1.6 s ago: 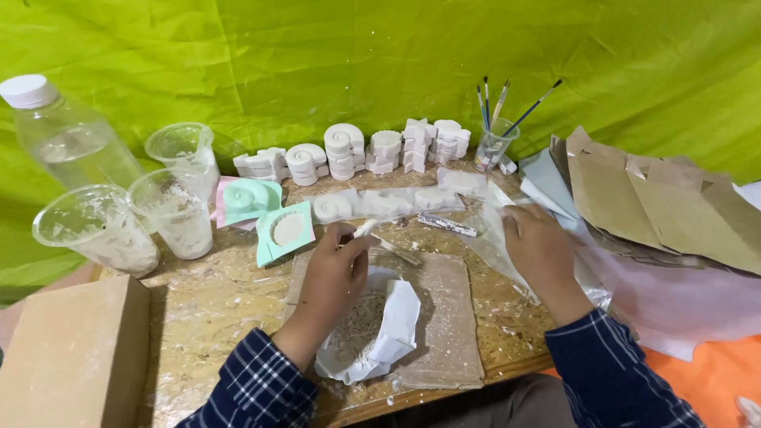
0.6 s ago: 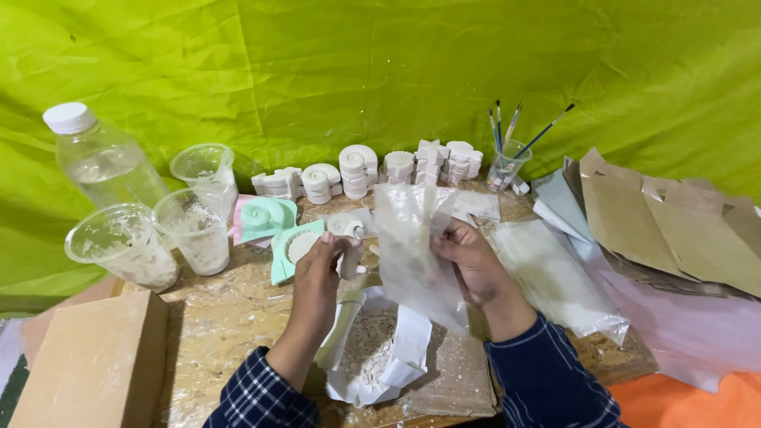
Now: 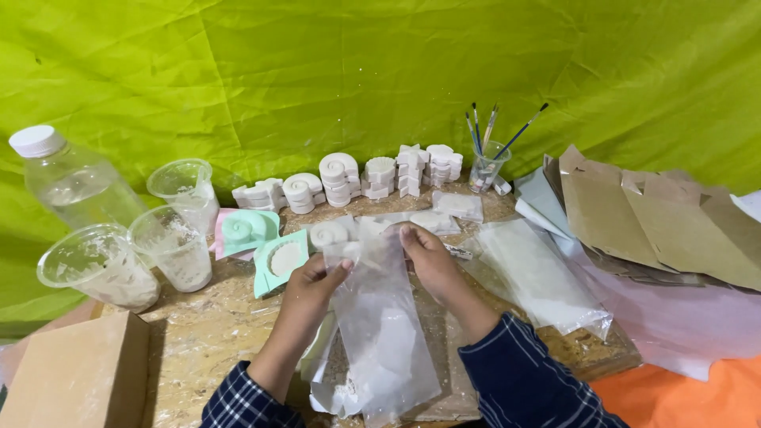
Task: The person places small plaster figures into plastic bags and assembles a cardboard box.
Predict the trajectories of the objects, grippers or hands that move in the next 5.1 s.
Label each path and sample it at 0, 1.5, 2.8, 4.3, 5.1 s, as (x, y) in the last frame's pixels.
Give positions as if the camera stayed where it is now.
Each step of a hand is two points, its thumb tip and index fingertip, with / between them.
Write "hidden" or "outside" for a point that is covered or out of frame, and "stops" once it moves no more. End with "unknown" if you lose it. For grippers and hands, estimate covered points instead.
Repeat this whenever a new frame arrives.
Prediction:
small white plaster seahorse figure: (346, 252) (404, 225) (390, 250) (370, 276) (381, 282)
small translucent plastic bag: (380, 321) (384, 327) (394, 342) (360, 339) (378, 333)
left hand: (350, 265)/(353, 270) (357, 283)/(338, 240) (371, 288)/(368, 289) (335, 258)/(347, 258) (373, 285)/(372, 280)
right hand: (408, 231)/(391, 231) (413, 226)/(404, 212) (395, 257)/(401, 223) (371, 269)/(368, 250) (382, 262)/(384, 245)

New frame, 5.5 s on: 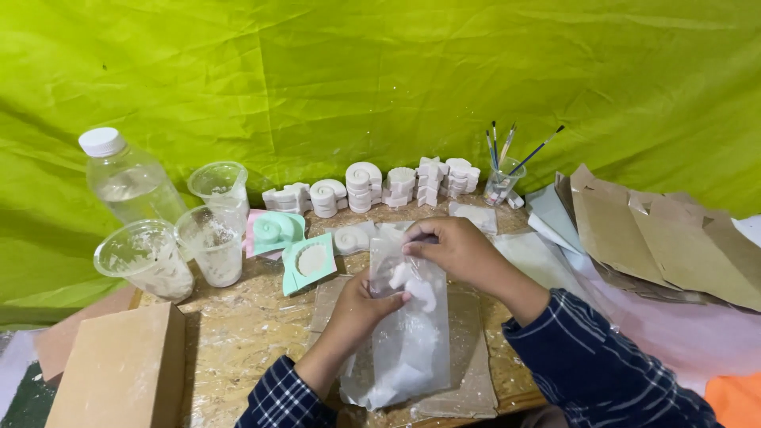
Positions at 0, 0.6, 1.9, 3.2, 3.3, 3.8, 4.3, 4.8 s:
small white plaster seahorse figure: (413, 285) (401, 284) (386, 259) (388, 273) (387, 276) (390, 286) (389, 280) (394, 266)
small translucent plastic bag: (409, 311) (380, 244) (338, 257) (366, 269) (367, 270) (369, 270) (373, 268) (390, 251)
left hand: (411, 296)/(404, 278) (388, 278)/(381, 252) (385, 273)/(360, 261) (370, 255)/(375, 268) (375, 254)/(372, 272) (392, 262)/(378, 267) (371, 254)/(372, 263) (366, 257)/(373, 255)
right hand: (402, 248)/(402, 246) (411, 217)/(444, 160) (387, 282)/(401, 249) (402, 277)/(395, 257) (403, 278)/(396, 258) (397, 283)/(389, 271) (401, 279)/(395, 267) (410, 266)/(404, 251)

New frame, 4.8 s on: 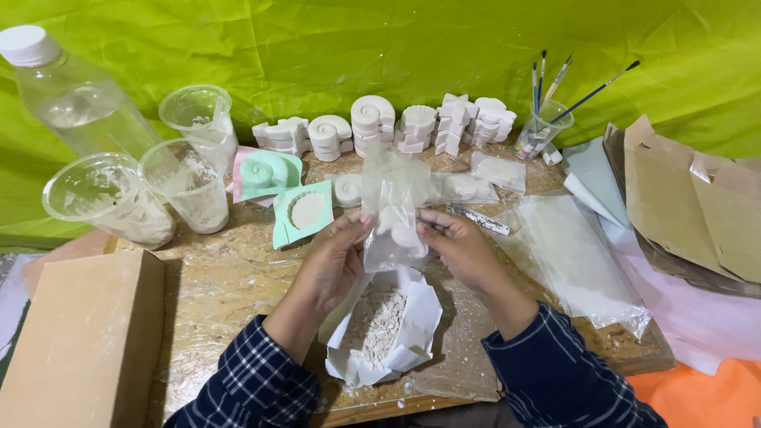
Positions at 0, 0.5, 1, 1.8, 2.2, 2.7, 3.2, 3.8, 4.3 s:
small white plaster seahorse figure: (398, 229) (393, 247) (405, 275) hidden hidden hidden hidden hidden hidden
small translucent plastic bag: (396, 212) (401, 218) (417, 234) (423, 210) (410, 205) (399, 192) (403, 194) (401, 234) (403, 231)
left hand: (366, 217)/(375, 213) (376, 223)/(385, 229) (410, 269)/(408, 260) (387, 228)/(393, 224) (383, 241)/(379, 215) (385, 237)/(369, 210) (372, 219)/(355, 193) (399, 257)/(385, 197) (384, 223)/(389, 218)
right hand: (418, 233)/(413, 212) (412, 239)/(404, 231) (448, 209)/(462, 172) (437, 224)/(482, 149) (417, 230)/(436, 194) (431, 214)/(452, 175) (439, 211)/(436, 188) (426, 220)/(426, 214) (411, 239)/(417, 203)

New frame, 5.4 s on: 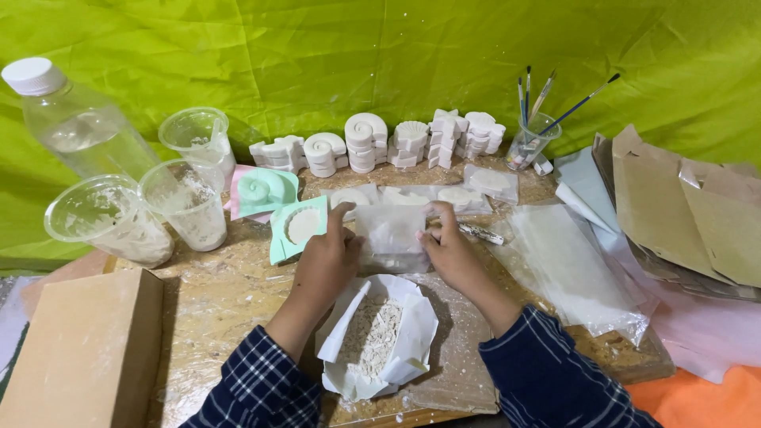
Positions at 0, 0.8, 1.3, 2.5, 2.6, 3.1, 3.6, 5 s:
small white plaster seahorse figure: hidden (391, 255) (389, 253) (402, 230) (393, 229) (354, 230) stops
small translucent plastic bag: (392, 235) (391, 251) (390, 249) (408, 220) (400, 218) (357, 219) stops
small translucent plastic bag: hidden hidden hidden hidden hidden hidden (546, 248) (368, 281)
left hand: (356, 242)/(349, 209) (358, 246)/(363, 237) (358, 240)/(364, 241) (333, 218)/(333, 210) (334, 224)/(335, 216) (312, 218)/(320, 209) (317, 220)/(323, 208) (346, 224)/(361, 229)
right hand: (423, 235)/(426, 212) (412, 249)/(413, 231) (412, 244)/(412, 239) (426, 224)/(422, 217) (415, 223)/(415, 215) (379, 219)/(397, 196) (541, 249)/(546, 236) (397, 217)/(402, 188)

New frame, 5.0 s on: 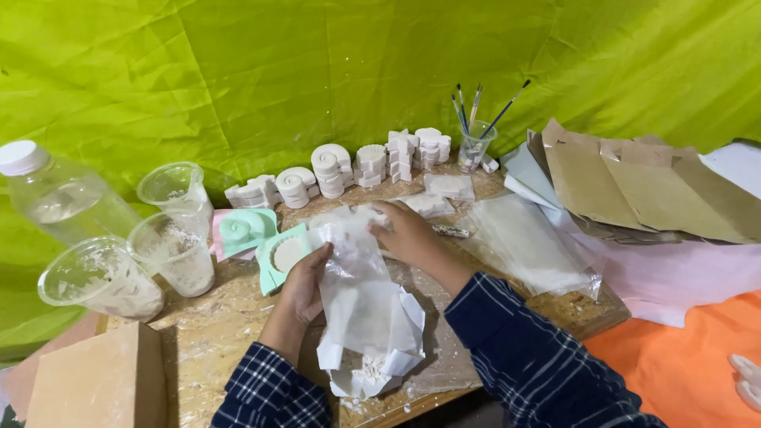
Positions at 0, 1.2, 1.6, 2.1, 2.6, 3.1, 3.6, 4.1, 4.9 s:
small translucent plastic bag: (354, 273) (379, 277) (341, 232) (460, 183) (467, 212) (467, 212) (467, 212) (467, 212) hidden
flat brown cardboard box blank: (648, 188) (648, 188) (648, 188) (648, 188) (677, 175) (592, 236) (409, 303) (396, 291) (405, 275)
left hand: (327, 243)/(341, 247) (342, 256)/(342, 241) (290, 238)/(264, 218) (305, 238)/(304, 226) (307, 237)/(308, 228) (380, 265)/(379, 249) (311, 298)/(321, 298) (289, 299)/(275, 274) (275, 327)/(276, 282)
right hand: (371, 227)/(370, 202) (378, 236)/(374, 231) (342, 232)/(349, 199) (461, 200)/(476, 165) (624, 183)/(623, 181) (540, 342)/(528, 312) (429, 395)/(429, 329) (516, 345)/(488, 333) (528, 314)/(504, 295)

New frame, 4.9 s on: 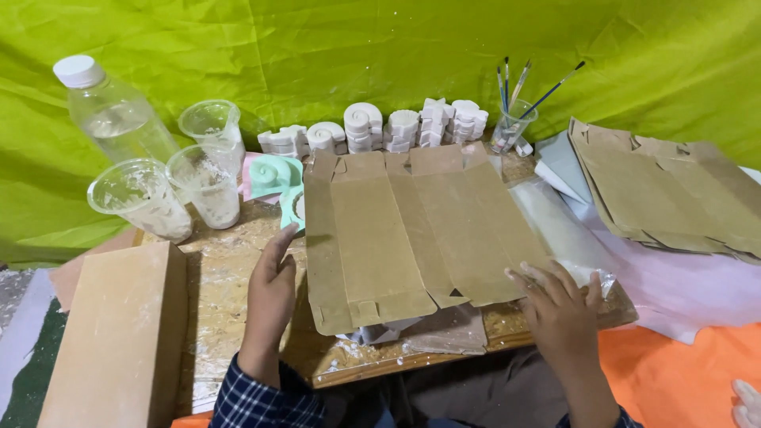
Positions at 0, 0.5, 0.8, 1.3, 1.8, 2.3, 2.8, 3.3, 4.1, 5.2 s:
flat brown cardboard box blank: (416, 235) (413, 220) (416, 219) (418, 225) (433, 220) (443, 201) (439, 203) (436, 212) (432, 213) (426, 212)
left hand: (287, 264)/(294, 224) (305, 275)/(311, 289) (292, 257)/(307, 259) (293, 278)/(293, 249) (351, 271)/(349, 262) (389, 255)/(389, 250) (393, 264)/(393, 257) (385, 270)/(389, 265) (390, 268)/(397, 263) (395, 271)/(401, 258)
right hand: (531, 298)/(510, 276) (514, 294)/(509, 288) (526, 289)/(525, 263) (529, 267)/(537, 254) (447, 315)/(462, 277) (409, 278)/(400, 272) (410, 281)/(409, 275) (412, 276)/(406, 266) (413, 272)/(413, 270) (413, 269)/(414, 264)

